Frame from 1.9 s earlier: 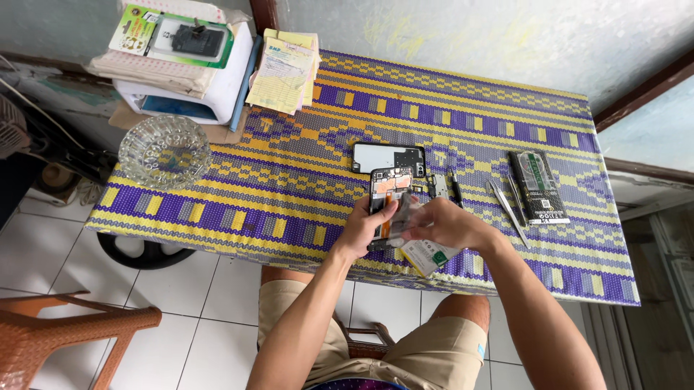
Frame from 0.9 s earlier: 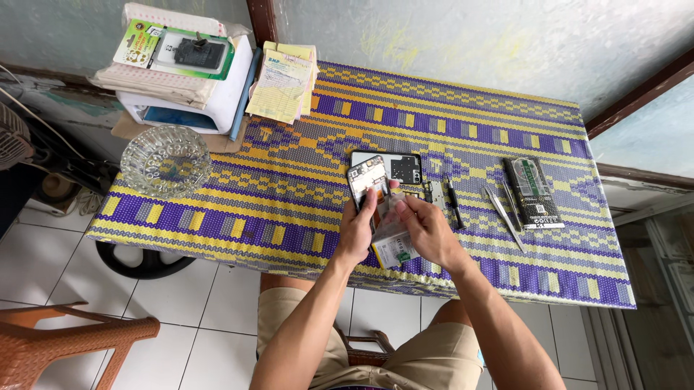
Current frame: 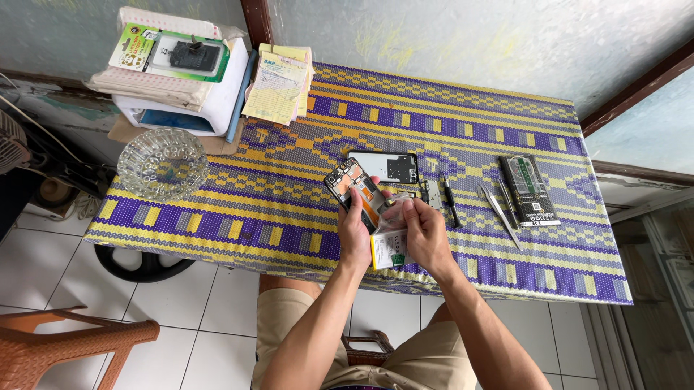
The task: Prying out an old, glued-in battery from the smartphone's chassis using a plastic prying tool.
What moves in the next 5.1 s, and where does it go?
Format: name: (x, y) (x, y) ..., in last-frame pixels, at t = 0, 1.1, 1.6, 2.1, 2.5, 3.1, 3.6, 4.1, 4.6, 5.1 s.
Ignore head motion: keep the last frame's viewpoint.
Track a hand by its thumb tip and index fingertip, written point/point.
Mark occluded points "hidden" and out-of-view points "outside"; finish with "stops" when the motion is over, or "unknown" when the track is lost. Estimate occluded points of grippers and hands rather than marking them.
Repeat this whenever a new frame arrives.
opened smartphone chassis: (358, 195) (390, 196) (378, 190) (367, 193) (362, 197) (350, 204) (350, 205) stops
white phone battery with yellow edge: (390, 246) (402, 238) (396, 248) (389, 257) (386, 256) (380, 260) stops
left hand: (353, 187)/(370, 186) (394, 207)/(401, 177) (387, 205)/(396, 178) (371, 200)/(390, 185) (360, 201)/(380, 192) (348, 203)/(366, 198) stops
right hand: (404, 206)/(396, 236) (391, 218)/(397, 221) (380, 221)/(388, 236) (389, 217)/(388, 235) (388, 220)/(386, 240) (383, 225)/(383, 243) (383, 228)/(382, 244) (384, 227)/(383, 244) stops

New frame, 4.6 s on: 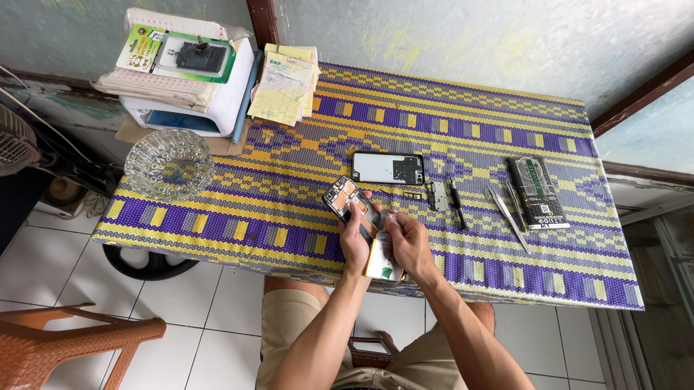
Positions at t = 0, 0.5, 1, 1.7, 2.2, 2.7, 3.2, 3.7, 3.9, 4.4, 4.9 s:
opened smartphone chassis: (354, 208) (353, 209) (353, 209) (353, 210) (352, 212) (352, 213) (353, 212) (347, 210) (344, 213) (327, 214) (324, 215)
white phone battery with yellow edge: (384, 260) (384, 260) (384, 259) (385, 260) (385, 260) (386, 261) (386, 259) (392, 253) (399, 250) (418, 251) (420, 227)
left hand: (353, 206)/(370, 203) (353, 207)/(371, 204) (354, 206)/(366, 209) (353, 207)/(365, 208) (352, 211)/(359, 216) (354, 208)/(357, 218) (348, 211)/(360, 214) (349, 202)/(356, 196) (350, 204)/(346, 204) (338, 211)/(310, 186) (371, 208)/(363, 230)
right hand: (392, 227)/(389, 243) (395, 225)/(390, 243) (396, 224)/(392, 243) (396, 224)/(393, 243) (398, 224)/(394, 243) (400, 225)/(395, 244) (402, 225)/(395, 243) (416, 219)/(402, 233) (424, 217)/(414, 232) (440, 219)/(431, 236) (443, 202)/(435, 218)

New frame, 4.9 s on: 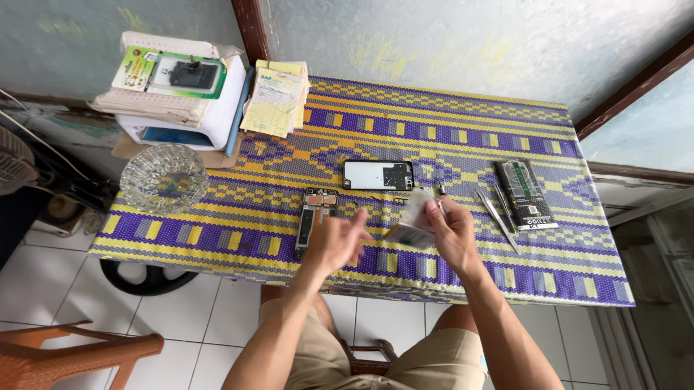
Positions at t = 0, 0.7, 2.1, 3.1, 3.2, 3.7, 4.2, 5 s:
white phone battery with yellow edge: (411, 232) (383, 213) (396, 233) stops
left hand: (362, 215)/(355, 237) (381, 222)/(385, 211) (398, 255)/(400, 223) (397, 251)/(400, 223) (398, 250)/(400, 223) (399, 260)/(399, 226) (398, 251)/(400, 223) (393, 234)/(403, 234)
right hand: (432, 207)/(425, 222) (403, 254)/(397, 256) (407, 249)/(403, 246) (402, 239)/(400, 236) (402, 236)/(401, 234) (403, 225)/(400, 225) (401, 224)/(400, 224) (407, 247)/(410, 210)

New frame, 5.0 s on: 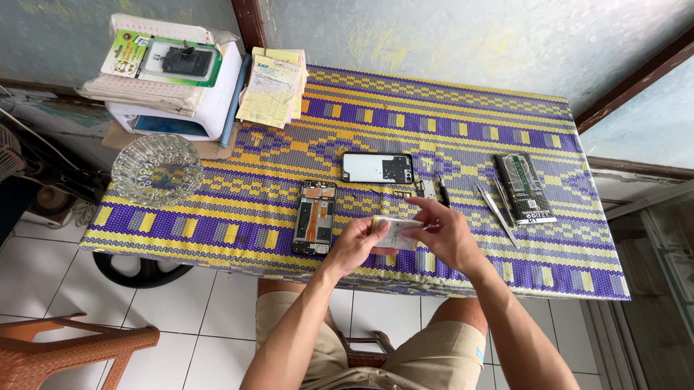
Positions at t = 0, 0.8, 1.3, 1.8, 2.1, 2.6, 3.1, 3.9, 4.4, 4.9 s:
white phone battery with yellow edge: (397, 233) (393, 230) (395, 227) (400, 225) (392, 210) (397, 227) (393, 229) (394, 235) (394, 232) (395, 240)
left hand: (393, 230)/(402, 230) (384, 225)/(390, 224) (379, 215)/(393, 227) (370, 213)/(394, 213) (385, 226)/(378, 197) (395, 228)/(396, 217) (391, 228)/(393, 217) (393, 224)/(395, 217) (389, 221)/(390, 217) (399, 226)/(396, 218)
right hand: (405, 243)/(409, 206) (408, 236)/(409, 225) (411, 229)/(410, 235) (416, 235)/(415, 229) (429, 216)/(415, 208) (414, 224)/(414, 217) (415, 226)/(415, 216) (410, 225)/(412, 221) stops

